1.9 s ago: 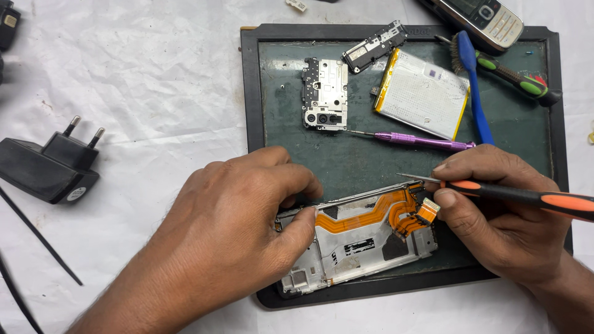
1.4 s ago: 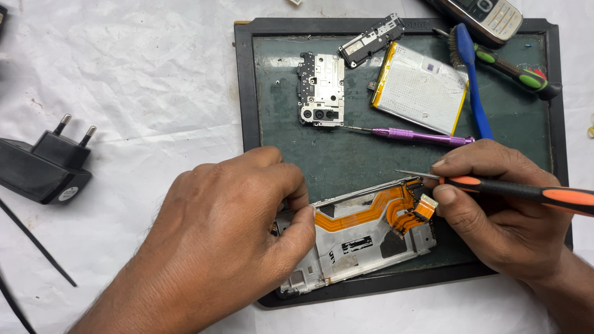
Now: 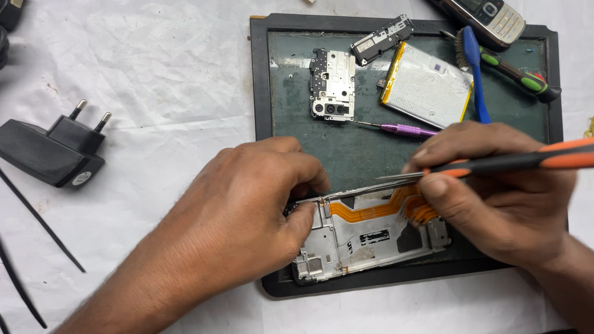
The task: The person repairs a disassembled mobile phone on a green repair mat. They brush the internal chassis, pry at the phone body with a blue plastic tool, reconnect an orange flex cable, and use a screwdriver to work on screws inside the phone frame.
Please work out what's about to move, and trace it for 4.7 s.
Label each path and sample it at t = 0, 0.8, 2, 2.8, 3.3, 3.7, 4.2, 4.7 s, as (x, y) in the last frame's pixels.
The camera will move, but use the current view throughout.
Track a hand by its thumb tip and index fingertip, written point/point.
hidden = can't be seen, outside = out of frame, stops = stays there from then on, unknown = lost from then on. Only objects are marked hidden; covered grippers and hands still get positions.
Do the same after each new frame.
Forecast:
orange and black screwdriver: (510, 162) (423, 227) (500, 190) (504, 187) (501, 184) (473, 193) (473, 191) (468, 193)
left hand: (305, 208)/(315, 199) (303, 209)/(312, 206) (320, 205)/(302, 215) (317, 205)/(302, 217) (316, 209)/(301, 217) (315, 212)/(305, 217) (309, 214)/(318, 214) (309, 222)/(308, 214)
right hand: (433, 178)/(436, 157) (381, 204)/(357, 187) (436, 161)/(437, 125) (421, 198)/(414, 187) (418, 198)/(410, 189) (399, 210)/(389, 194) stops

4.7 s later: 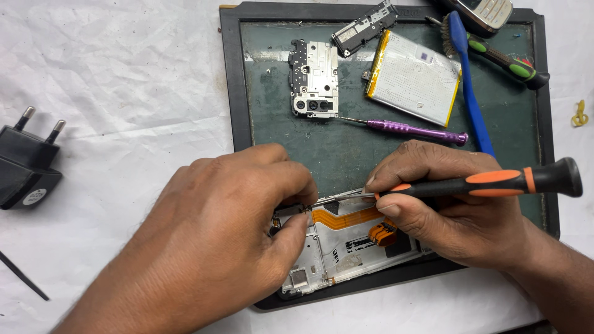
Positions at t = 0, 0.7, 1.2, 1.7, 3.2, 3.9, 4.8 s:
orange and black screwdriver: (459, 186) (449, 197) (449, 196) (449, 196) (455, 178) (440, 193) (419, 164)
left hand: (298, 224)/(297, 215) (312, 210)/(299, 211) (290, 224)/(288, 223) (280, 225)/(272, 230) (293, 219)/(284, 227) (286, 218)/(290, 224) (289, 214)/(295, 218)
right hand: (388, 206)/(375, 191) (378, 211)/(370, 194) (376, 211)/(368, 194) (377, 210)/(369, 194) (385, 200)/(373, 187) (375, 223)/(358, 196) (358, 199)/(345, 192)

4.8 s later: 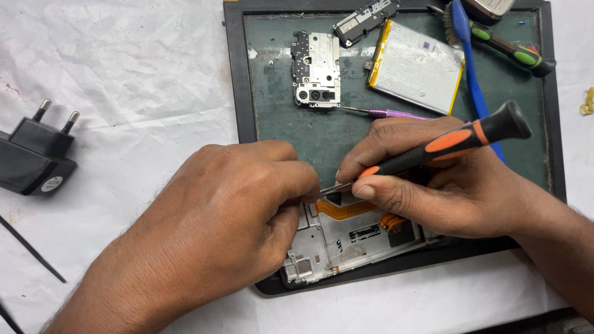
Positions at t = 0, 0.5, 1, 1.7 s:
orange and black screwdriver: (423, 154) (429, 152) (432, 153) (479, 131)
left hand: (294, 206)/(300, 210) (290, 211)/(296, 218) (292, 211)/(297, 218) (275, 221)/(283, 218)
right hand: (362, 190)/(349, 184) (370, 184)/(356, 184) (370, 187)/(358, 186) (415, 172)/(404, 173)

